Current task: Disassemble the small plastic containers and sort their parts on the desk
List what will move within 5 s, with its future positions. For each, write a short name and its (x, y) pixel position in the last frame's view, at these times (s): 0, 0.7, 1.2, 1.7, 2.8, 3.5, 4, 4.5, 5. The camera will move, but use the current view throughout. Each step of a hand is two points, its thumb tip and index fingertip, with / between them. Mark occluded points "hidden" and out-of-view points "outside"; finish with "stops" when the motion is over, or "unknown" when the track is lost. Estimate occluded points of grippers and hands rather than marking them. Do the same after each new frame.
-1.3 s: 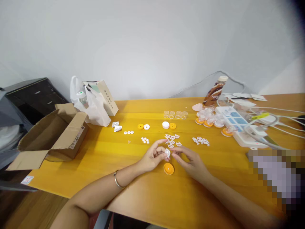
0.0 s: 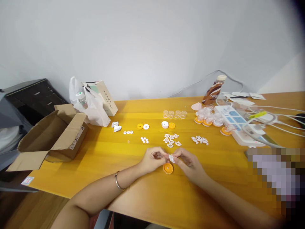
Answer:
curved white plastic piece: (172, 158) (170, 152) (170, 153) (170, 155) (171, 155) (178, 144) stops
white plastic frame piece: (170, 157) (169, 151) (165, 149) (167, 151) (165, 152) (160, 146) (165, 152) stops
left hand: (171, 159)/(166, 158) (168, 155)/(169, 148) (167, 152)/(167, 148) (168, 155)/(168, 151) (167, 155)/(167, 153) (161, 148)/(160, 145) (166, 155)/(166, 151) stops
right hand: (172, 157)/(174, 161) (173, 151)/(171, 150) (171, 155)/(171, 152) (172, 157)/(169, 156) (174, 157)/(173, 160) (182, 143)/(179, 144) (178, 142)/(176, 143) (175, 142)/(173, 142) (176, 146)/(174, 143)

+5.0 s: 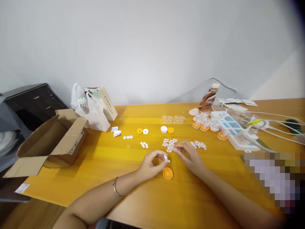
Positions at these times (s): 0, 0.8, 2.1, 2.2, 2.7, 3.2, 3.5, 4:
orange plastic disc: (168, 172) (168, 172) (169, 172) (169, 172) (169, 172) (169, 168) (165, 157) (157, 131)
curved white plastic piece: (175, 149) (186, 138) (207, 146) stops
left hand: (167, 161)/(167, 156) (165, 156)/(167, 154) (171, 182)/(171, 169) (172, 182)/(171, 169) (171, 182)/(173, 169) (170, 174)/(172, 164) (165, 160)/(167, 152) (158, 134)/(159, 130)
right hand: (175, 151)/(173, 148) (189, 143)/(187, 142) (167, 180)/(170, 171) (168, 178)/(171, 170) (172, 177)/(173, 170) (170, 177)/(173, 170) (168, 182)/(172, 170) (168, 182)/(172, 170)

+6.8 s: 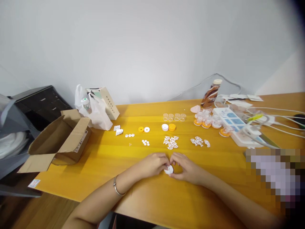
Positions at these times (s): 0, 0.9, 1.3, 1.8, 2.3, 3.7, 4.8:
left hand: (168, 166)/(169, 167) (168, 166)/(167, 165) (144, 143)/(144, 145) (147, 146)/(145, 149) (169, 172)/(171, 171) stops

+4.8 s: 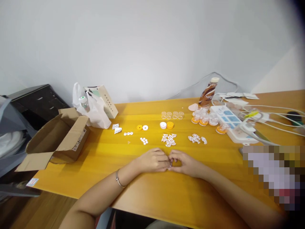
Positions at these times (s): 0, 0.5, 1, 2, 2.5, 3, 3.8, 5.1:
left hand: (168, 167)/(169, 165) (150, 146)/(152, 144) (145, 141)/(143, 143) (165, 163)/(164, 163) (165, 164)/(166, 163) (164, 164)/(165, 163) (166, 164)/(167, 162) (127, 143)/(126, 144)
right hand: (169, 168)/(173, 166) (169, 169)/(165, 163) (169, 169)/(165, 164) (168, 168)/(169, 166) (168, 168)/(171, 167) (168, 168)/(169, 166) (168, 168)/(167, 166) (168, 169)/(165, 163)

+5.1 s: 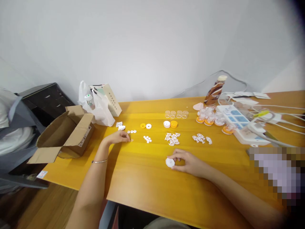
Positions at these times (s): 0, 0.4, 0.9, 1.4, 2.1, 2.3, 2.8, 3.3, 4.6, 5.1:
large white plastic disc: (170, 163) (170, 163) (170, 162) (170, 162) (148, 125) stops
small white round wheel: hidden hidden hidden hidden (170, 164) (170, 164) (170, 164) (171, 164) (139, 131) (138, 131)
clear container with orange base: (228, 128) (228, 128) (228, 128) (228, 128) (228, 128) (228, 128) (228, 128) hidden (172, 163) (172, 162)
left hand: (130, 141)/(129, 142) (131, 140)/(130, 141) (137, 132)/(135, 134) (172, 169)/(171, 159) (149, 127)/(148, 123) (150, 127)/(148, 124) (152, 128)/(148, 120) (174, 168)/(177, 160) (138, 130)/(140, 131) (163, 162)/(162, 147)
right hand: (171, 167)/(168, 161) (171, 167)/(168, 162) (172, 167)/(168, 161) (173, 167)/(170, 156) (175, 168)/(172, 159) (175, 168)/(172, 160) (178, 157)/(175, 151) (225, 126)/(229, 118) (171, 166)/(170, 165) (170, 166)/(169, 160)

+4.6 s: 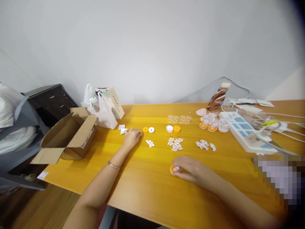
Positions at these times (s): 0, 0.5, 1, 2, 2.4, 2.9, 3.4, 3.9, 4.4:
clear container with orange base: (176, 169) (176, 168) (175, 167) (174, 168) (174, 168) (173, 167) (172, 159) stops
left hand: (140, 133)/(142, 134) (166, 168)/(166, 152) (179, 179)/(171, 166) (178, 180)/(171, 167) (176, 177)/(172, 167) (176, 176)/(172, 166) (172, 166)/(176, 158) stops
right hand: (175, 172)/(174, 171) (174, 173)/(172, 165) (169, 171)/(175, 168) (173, 176)/(174, 155) (175, 169)/(173, 156) (175, 170)/(171, 159) (174, 164)/(172, 155) (171, 160)/(171, 157) (172, 161)/(172, 153)

